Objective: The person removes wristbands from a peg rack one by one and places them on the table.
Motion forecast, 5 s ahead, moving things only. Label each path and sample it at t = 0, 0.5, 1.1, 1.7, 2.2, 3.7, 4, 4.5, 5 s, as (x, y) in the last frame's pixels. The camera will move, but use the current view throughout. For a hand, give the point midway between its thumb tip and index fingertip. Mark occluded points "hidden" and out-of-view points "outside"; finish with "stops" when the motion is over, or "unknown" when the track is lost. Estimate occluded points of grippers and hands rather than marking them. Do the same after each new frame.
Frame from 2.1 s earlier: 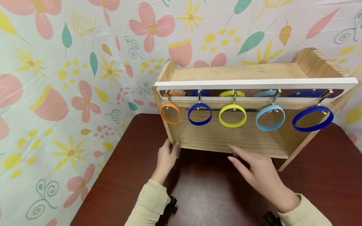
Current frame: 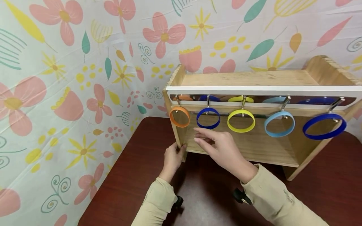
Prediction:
orange wristband: (180, 117) (180, 117) (180, 117) (179, 118) (179, 120) (193, 141) (197, 143) (202, 149) (206, 154)
right hand: (200, 135) (196, 128) (193, 126) (192, 127) (194, 125) (208, 144) (212, 147) (218, 152) (221, 156)

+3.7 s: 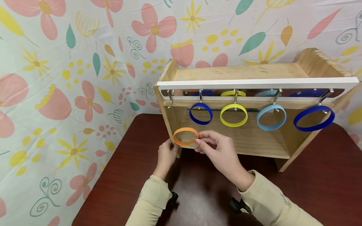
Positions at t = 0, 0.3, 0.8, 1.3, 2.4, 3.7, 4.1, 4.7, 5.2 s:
orange wristband: (186, 137) (190, 139) (196, 145) (200, 149) (201, 157) (199, 168) (198, 170) (198, 174) (201, 175)
right hand: (202, 140) (206, 143) (211, 147) (215, 152) (216, 159) (214, 168) (213, 171) (212, 173) (214, 176)

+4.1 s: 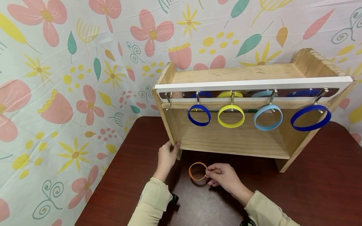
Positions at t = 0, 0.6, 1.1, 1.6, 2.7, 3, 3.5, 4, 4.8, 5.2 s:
right hand: (212, 172) (212, 175) (214, 177) (214, 177) (213, 169) (214, 165) (215, 159) (217, 155) (218, 146) (218, 140)

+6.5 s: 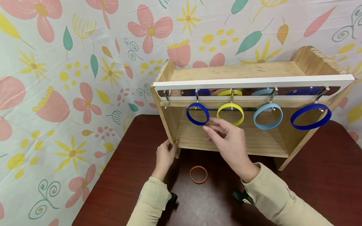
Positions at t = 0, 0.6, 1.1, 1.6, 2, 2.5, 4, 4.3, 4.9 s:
dark blue wristband: (197, 114) (198, 115) (199, 115) (200, 117) (201, 122) (205, 126) (221, 141) (223, 142) (227, 145)
right hand: (211, 124) (213, 124) (215, 123) (217, 124) (219, 127) (223, 131) (238, 146) (240, 147) (243, 150)

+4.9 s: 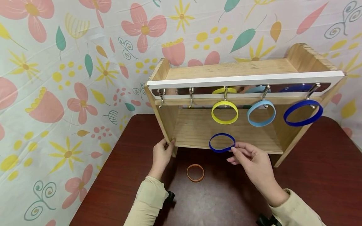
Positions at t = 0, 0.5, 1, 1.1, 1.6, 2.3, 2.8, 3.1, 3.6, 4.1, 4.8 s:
dark blue wristband: (222, 143) (223, 145) (224, 149) (224, 151) (223, 158) (222, 163) (219, 168) (217, 169) (215, 172) (214, 175) (214, 176)
right hand: (238, 148) (239, 150) (239, 154) (239, 155) (238, 161) (237, 166) (233, 169) (232, 171) (229, 172) (228, 175) (229, 176)

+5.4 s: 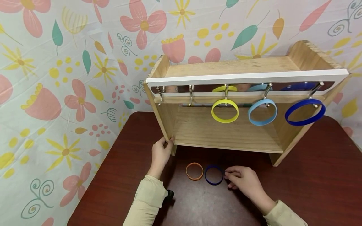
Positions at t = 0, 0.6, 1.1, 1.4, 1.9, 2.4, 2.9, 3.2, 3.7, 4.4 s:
right hand: (231, 173) (236, 161) (243, 150) (244, 146) (246, 139) (246, 133) (246, 129) (245, 128) (242, 124) (240, 122)

